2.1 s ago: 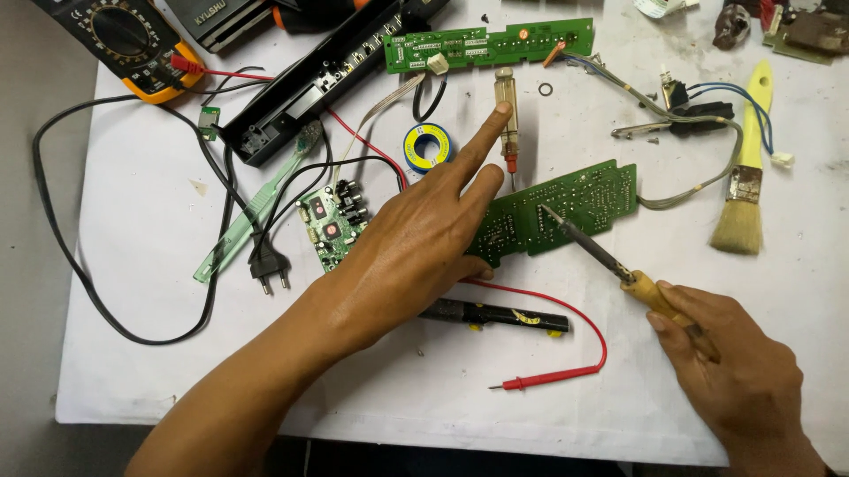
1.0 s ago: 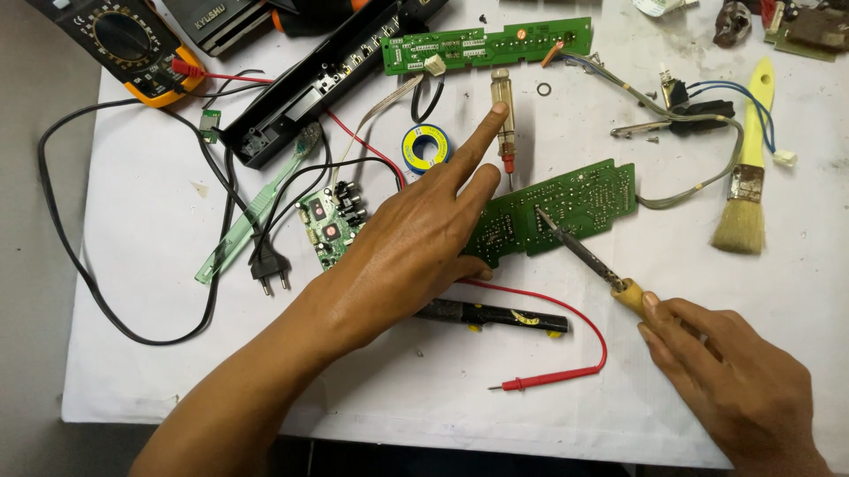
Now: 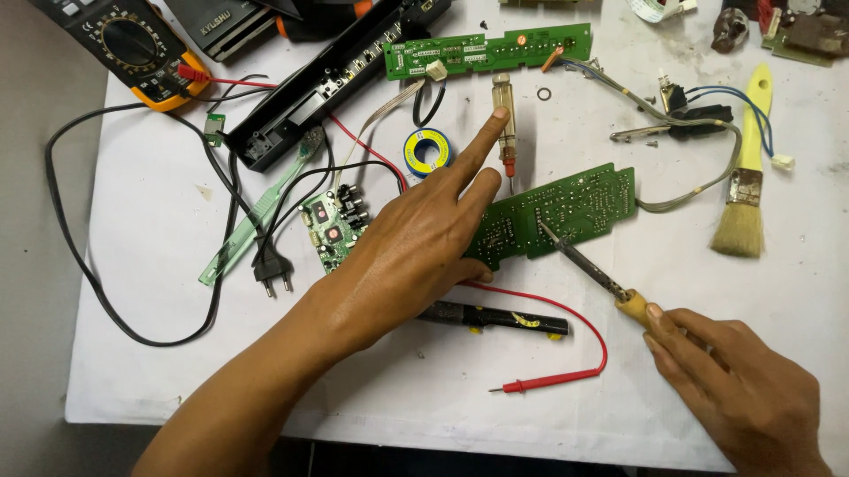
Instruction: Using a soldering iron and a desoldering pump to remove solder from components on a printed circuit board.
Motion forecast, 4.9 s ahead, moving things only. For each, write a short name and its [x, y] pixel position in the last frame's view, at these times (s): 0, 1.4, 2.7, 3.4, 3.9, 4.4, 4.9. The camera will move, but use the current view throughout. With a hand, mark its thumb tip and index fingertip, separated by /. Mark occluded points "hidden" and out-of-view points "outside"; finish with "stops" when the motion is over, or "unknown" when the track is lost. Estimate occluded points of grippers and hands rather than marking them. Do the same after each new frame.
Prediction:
soldering iron with wooden handle: [627, 299] [632, 293] [783, 190] outside [765, 268] [635, 264] [761, 234]
green and tan circuit board with yellow transformer: [545, 217] [545, 218] [571, 267] [575, 273] [571, 275] [566, 274] [573, 282]
clear tester screwdriver with red collar: [507, 129] [507, 128] [639, 266] [689, 317] [636, 296] [608, 309] [712, 278]
left hand: [470, 277]/[475, 216] [469, 274]/[475, 216] [567, 330]/[588, 288] [557, 321]/[554, 293] [541, 312]/[551, 290] [535, 312]/[547, 293] [540, 318]/[549, 293]
right hand: [664, 334]/[659, 312] [660, 328]/[665, 308] [649, 280]/[705, 252] [837, 313]/[802, 316] [646, 296]/[685, 279] [588, 308]/[603, 286] [661, 279]/[695, 262]

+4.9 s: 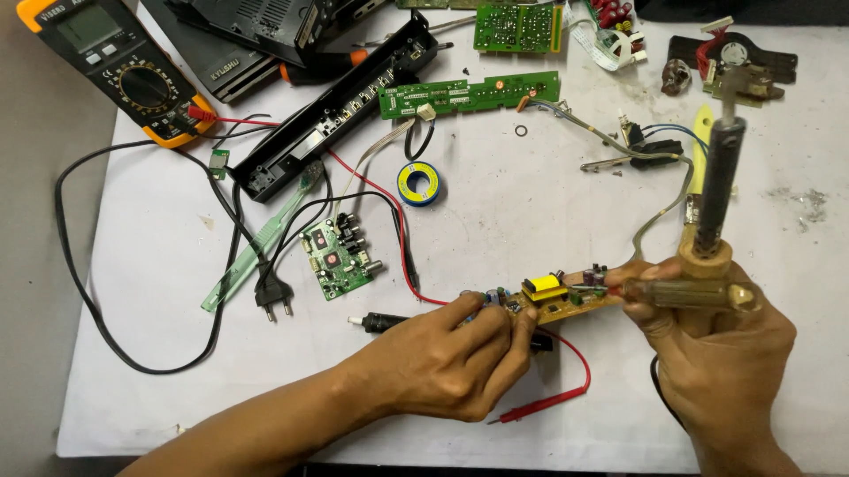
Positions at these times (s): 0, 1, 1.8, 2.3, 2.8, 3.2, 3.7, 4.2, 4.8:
soldering iron with wooden handle: [706, 252] [628, 305] [615, 299] [600, 311] [614, 312] [638, 281] [753, 270] [733, 272] [720, 273]
green and tan circuit board with yellow transformer: [549, 299] [548, 299] [548, 301] [547, 303] [548, 304] [548, 288] [563, 259] [554, 253] [553, 246]
clear tester screwdriver with red collar: [670, 291] [618, 345] [601, 339] [583, 353] [603, 355] [586, 290] [557, 185] [547, 169] [533, 154]
left hand: [522, 333]/[529, 310] [523, 333]/[561, 340] [526, 327]/[623, 403] [492, 333]/[612, 410] [507, 345]/[616, 401] [521, 313]/[608, 317] [482, 241]/[557, 188] [497, 240]/[554, 194] [502, 236]/[537, 201]
right hand: [627, 294]/[655, 278] [588, 332]/[603, 316] [581, 332]/[597, 304] [585, 338]/[590, 315] [585, 344]/[595, 323] [607, 306]/[618, 286] [700, 293]/[707, 288] [686, 292]/[694, 287] [681, 294]/[689, 291]

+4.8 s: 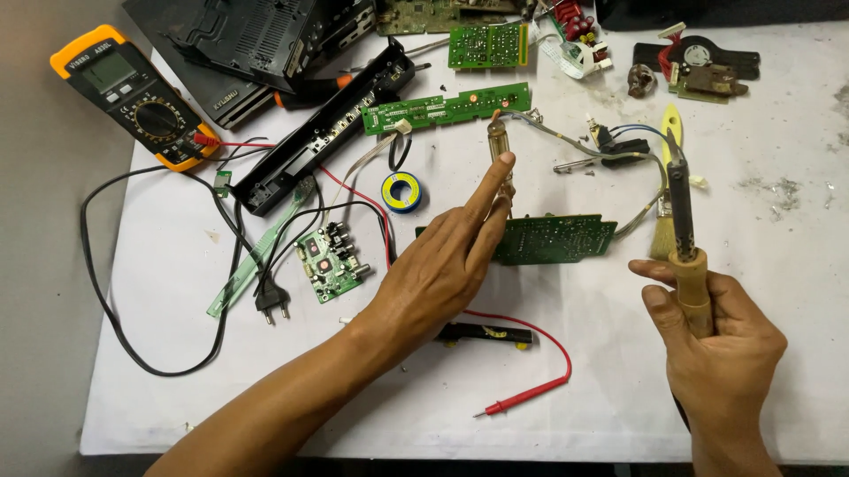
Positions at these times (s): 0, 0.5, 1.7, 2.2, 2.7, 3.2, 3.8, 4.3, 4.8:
soldering iron with wooden handle: [687, 260] [668, 262] [599, 266] [595, 265] [598, 262] [597, 260] [597, 264] stops
green and tan circuit board with yellow transformer: [525, 240] [518, 230] [515, 207] stops
clear tester screwdriver with red collar: [501, 156] [486, 144] [475, 135] stops
left hand: [479, 233]/[507, 199] [454, 225]/[499, 186] [450, 232]/[485, 179] [442, 234]/[483, 198] [432, 228]/[480, 207] [432, 234]/[481, 204] [435, 241]/[482, 205] [427, 236]/[482, 205] [436, 242]/[484, 206]
right hand: [652, 281]/[660, 278] [642, 289]/[646, 278] [618, 298]/[634, 269] [614, 295]/[626, 269] [623, 293]/[625, 264] [622, 291]/[620, 262] [624, 296]/[621, 269] [624, 297]/[621, 272] [631, 300]/[627, 275]

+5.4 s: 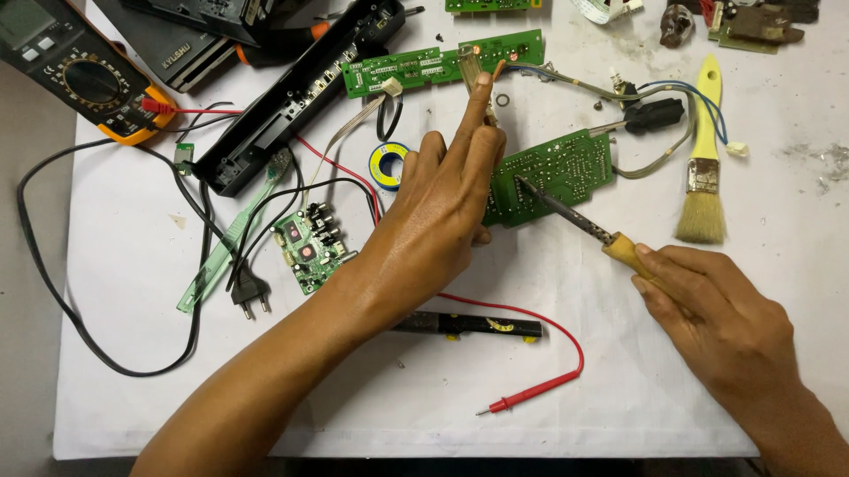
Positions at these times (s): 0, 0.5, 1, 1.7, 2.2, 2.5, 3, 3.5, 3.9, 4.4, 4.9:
left hand: [437, 229]/[488, 184] [440, 232]/[488, 188] [444, 234]/[488, 185] [444, 234]/[487, 188] [429, 227]/[489, 188] [446, 236]/[490, 180] [501, 223]/[505, 133] [466, 214]/[483, 97] [463, 223]/[486, 88] [455, 216]/[494, 84] [466, 220]/[488, 88]

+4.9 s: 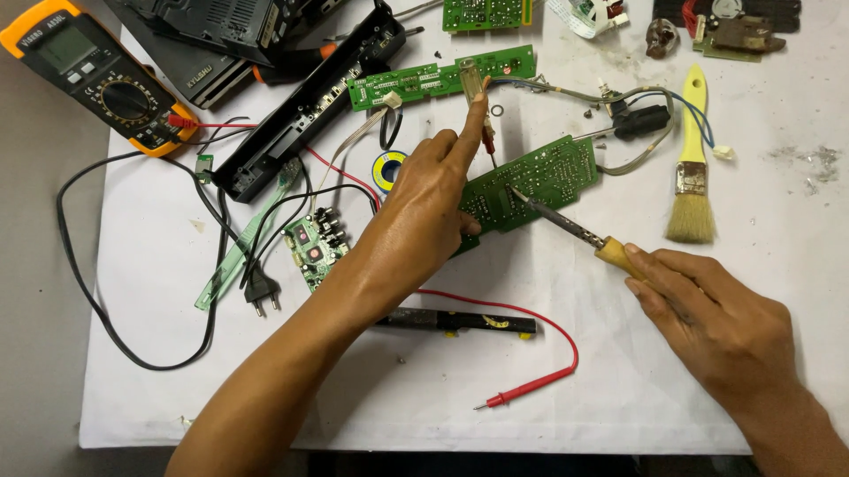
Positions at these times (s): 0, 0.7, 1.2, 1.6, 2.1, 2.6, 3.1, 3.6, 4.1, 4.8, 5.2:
soldering iron with wooden handle: [608, 249] [608, 253] [601, 266] [583, 264] [577, 274] [575, 281] [577, 275] [595, 256] stops
right hand: [638, 277]/[636, 247] [640, 279]/[635, 252] [626, 302]/[632, 270] [606, 298]/[608, 267] [595, 308]/[600, 278] [592, 315]/[600, 285] [594, 309]/[598, 279] [620, 294]/[616, 260] [634, 286]/[624, 258] stops

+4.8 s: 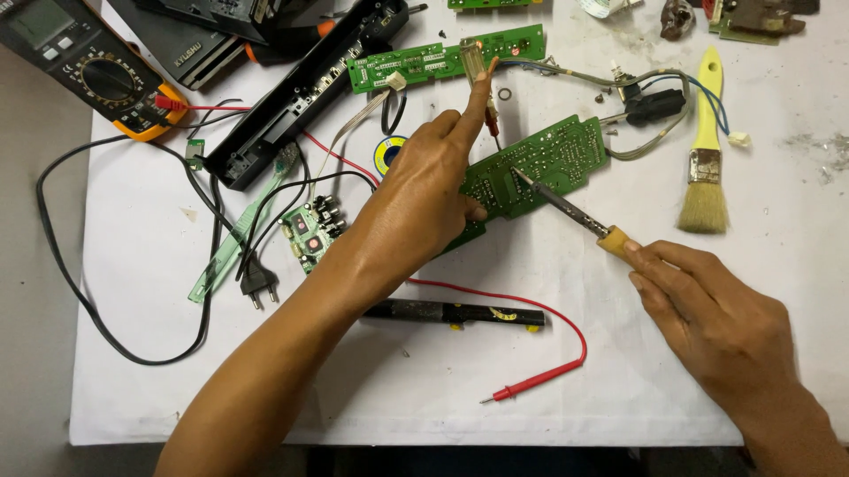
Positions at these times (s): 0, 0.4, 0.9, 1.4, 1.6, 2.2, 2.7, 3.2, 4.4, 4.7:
soldering iron with wooden handle: [612, 238] [609, 242] [612, 252] [614, 255] [619, 252] [610, 243] [613, 256] [616, 261] [609, 239] [609, 239]
right hand: [640, 273]/[636, 248] [640, 278]/[632, 251] [644, 290]/[637, 263] [647, 290]/[641, 274] [651, 287]/[646, 267] [644, 276]/[632, 251] [645, 292]/[642, 272] [647, 297]/[643, 276] [639, 273]/[631, 248] [639, 273]/[631, 248]

